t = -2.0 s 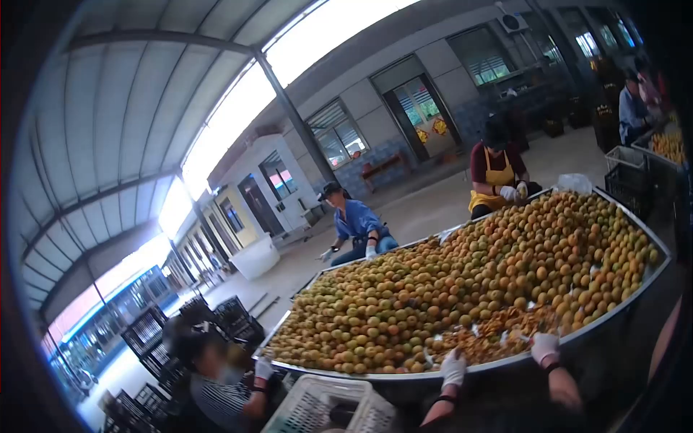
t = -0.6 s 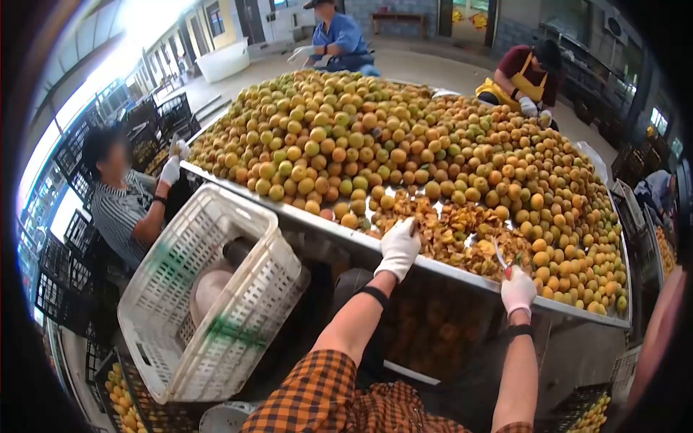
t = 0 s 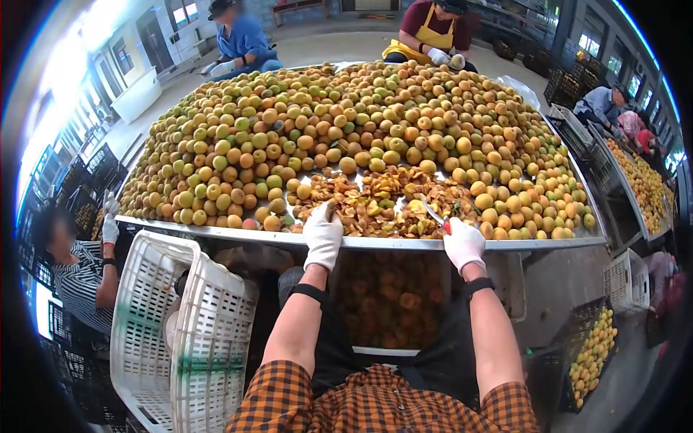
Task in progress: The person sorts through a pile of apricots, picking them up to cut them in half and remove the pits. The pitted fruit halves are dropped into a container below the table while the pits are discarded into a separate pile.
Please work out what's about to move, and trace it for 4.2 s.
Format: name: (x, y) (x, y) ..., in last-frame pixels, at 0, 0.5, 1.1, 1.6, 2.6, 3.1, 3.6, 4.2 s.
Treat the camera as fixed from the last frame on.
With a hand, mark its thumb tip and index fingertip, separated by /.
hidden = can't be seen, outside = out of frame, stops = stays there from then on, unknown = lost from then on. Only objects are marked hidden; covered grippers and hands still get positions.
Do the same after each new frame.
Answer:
red-handled curved pitting knife: (445, 225) (444, 227) (443, 227) (509, 225) (520, 213) (525, 213) (532, 214) (542, 220)
left hand: (334, 212)/(334, 204) (334, 213)/(331, 205) (331, 213)/(332, 207) (427, 221)/(434, 206) (444, 142)/(442, 123) (459, 158)/(451, 148) (484, 144)/(477, 132) (514, 155)/(516, 141)
right hand: (448, 232)/(452, 230) (446, 233)/(451, 232) (446, 231)/(449, 232) (497, 213)/(495, 219) (510, 206)/(506, 206) (517, 206)/(511, 204) (529, 211)/(520, 206) (537, 216)/(530, 211)

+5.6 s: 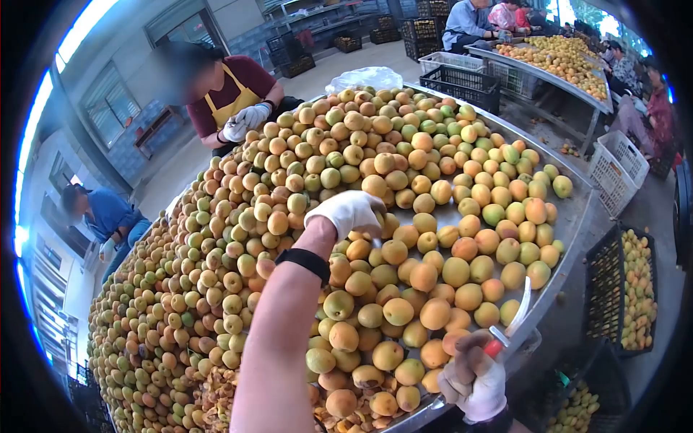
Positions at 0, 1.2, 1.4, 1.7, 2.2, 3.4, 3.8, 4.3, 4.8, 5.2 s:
red-handled curved pitting knife: (494, 346) outside hidden hidden hidden hidden hidden hidden hidden hidden
right hand: (484, 351)/(461, 347) outside unknown

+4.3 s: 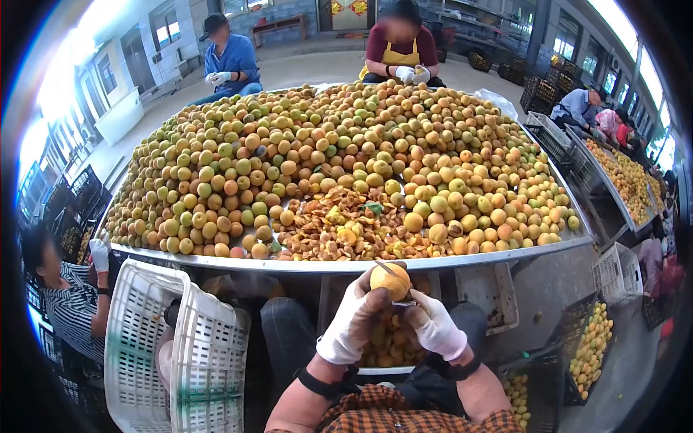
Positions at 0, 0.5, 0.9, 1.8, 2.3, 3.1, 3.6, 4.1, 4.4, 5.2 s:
red-handled curved pitting knife: (407, 302) (469, 274) (478, 254) (431, 256) (424, 252) (428, 247) (420, 218) (375, 209) (387, 212) (397, 230)
yellow apricot: (390, 281) (376, 281) (399, 296) (372, 276) (384, 287) (380, 294) (373, 277) (355, 224) (359, 226) (365, 238)
left hand: (387, 294)/(399, 269) (386, 291)/(386, 268) (386, 282)/(409, 284) (345, 254)/(375, 259) (363, 268)/(386, 266) (365, 267)/(382, 269) (362, 248)/(378, 252) (363, 226)/(363, 214) (348, 237)/(353, 231) (351, 239)/(355, 241)
right hand: (404, 310)/(396, 301) (457, 276)/(442, 276) (462, 237)/(446, 240) (413, 243)/(406, 251) (413, 230)/(405, 233) (417, 223)/(406, 231) (419, 198)/(405, 207) (361, 213)/(358, 216) (374, 207)/(374, 220) (381, 225)/(378, 239)

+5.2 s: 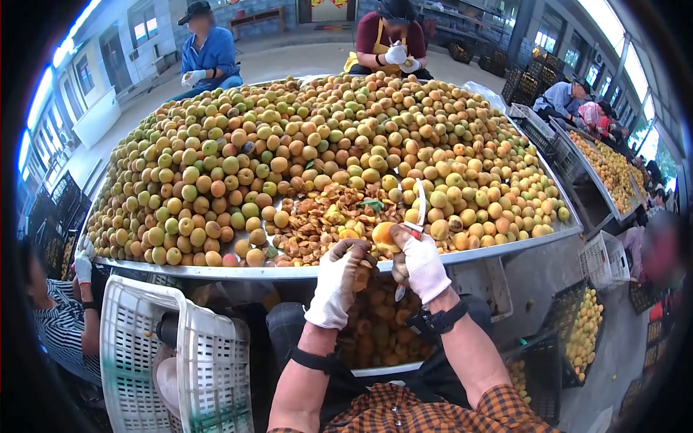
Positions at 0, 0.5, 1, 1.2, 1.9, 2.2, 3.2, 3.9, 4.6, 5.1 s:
red-handled curved pitting knife: (414, 232) (394, 243) (428, 258) (396, 260) (457, 269) (504, 316) (574, 340) (571, 358) (509, 312) (446, 341)
yellow apricot: (379, 240) (376, 239) (353, 255) (372, 262) hidden hidden hidden hidden hidden hidden
left hand: (364, 243)/(367, 244) (375, 243)/(374, 244) (332, 227)/(345, 228) (358, 241)/(358, 229) (374, 282)/(375, 273) (372, 292)/(375, 285) (382, 303)/(384, 294) (378, 303)/(379, 295) (368, 262)/(368, 251) (416, 223)/(415, 208)
right hand: (397, 227)/(393, 241) (379, 239)/(392, 239) (405, 257)/(406, 256) (379, 260)/(378, 264) (493, 236)/(455, 239) (544, 273)/(503, 288) (598, 317)/(576, 365) (596, 314)/(575, 354) (535, 276)/(518, 300) (437, 330)/(431, 340)

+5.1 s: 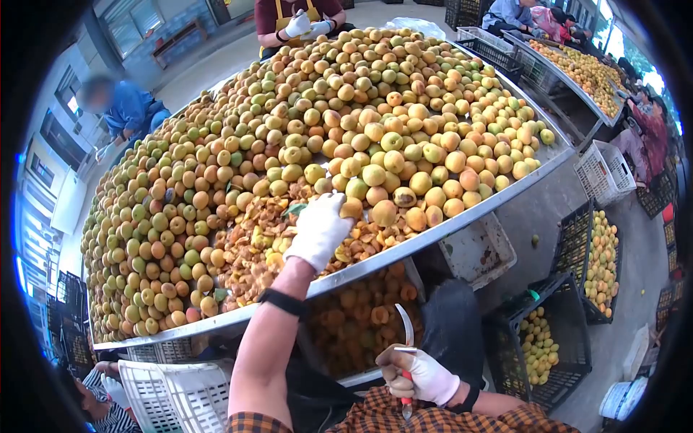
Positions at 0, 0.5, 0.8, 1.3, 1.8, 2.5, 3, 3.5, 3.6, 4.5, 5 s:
red-handled curved pitting knife: (407, 366) (428, 328) (370, 363) (345, 364) (355, 356) (354, 343) (434, 308) (382, 318) (382, 298) (387, 257) (391, 272)
yellow-orange apricot: (351, 208) (336, 256) (311, 313) (321, 330) (328, 333) (332, 336) (334, 331) (356, 339) (356, 332) (336, 293) (352, 319)
left hand: (346, 220)/(341, 201) (323, 267)/(330, 233) (277, 331)/(317, 313) (280, 351)/(326, 330) (307, 361)/(321, 327) (312, 375)/(338, 322) (331, 357)/(336, 321) (331, 340)/(361, 328) (331, 331)/(360, 321) (299, 287)/(336, 281) (319, 316)/(348, 313)
right hand: (393, 356)/(388, 367) (416, 336)/(407, 308) (366, 372)/(363, 347) (339, 368)/(341, 350) (352, 367)/(349, 349) (352, 364)/(344, 348) (435, 300)/(406, 300) (376, 297)/(352, 292) (364, 285)/(345, 282) (351, 242)/(350, 241) (369, 248)/(358, 263)

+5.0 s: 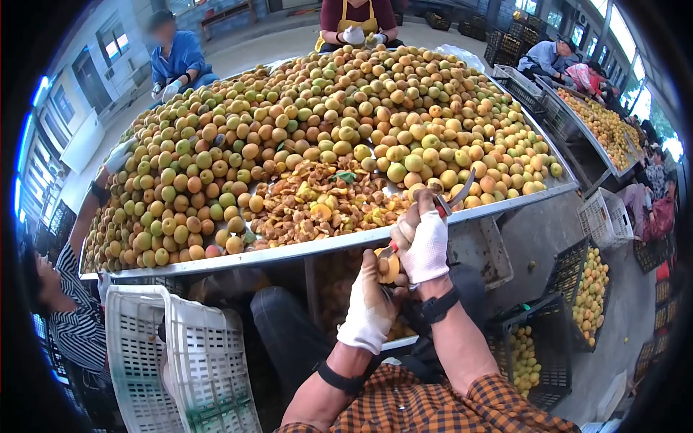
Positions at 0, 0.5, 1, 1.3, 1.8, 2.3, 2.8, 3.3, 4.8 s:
red-handled curved pitting knife: (439, 209) (406, 216) (392, 244) (420, 246) (439, 264) (467, 249) (430, 188) (446, 190) (409, 285)
yellow-orange apricot: (386, 265) (358, 259) (373, 237) (396, 240) hidden hidden hidden hidden hidden
yellow-orange apricot: (418, 193) (418, 193) (418, 193) (418, 193) (418, 193) (428, 191) (395, 189) (408, 179) (379, 272)
left hand: (363, 250)/(388, 253) (364, 263)/(365, 246) (371, 247)/(369, 243) (391, 255)/(389, 251) (382, 187)/(378, 173) (433, 197)/(422, 186) (392, 206)/(391, 204) (411, 190)/(405, 173) (379, 291)/(374, 231)
right hand: (426, 189)/(416, 198) (392, 227)/(387, 220) (377, 243)/(386, 234) (399, 241)/(394, 245) (424, 261)/(425, 255) (458, 247)/(458, 240) (419, 185)/(425, 186) (440, 186)/(438, 190) (400, 294)/(400, 279)

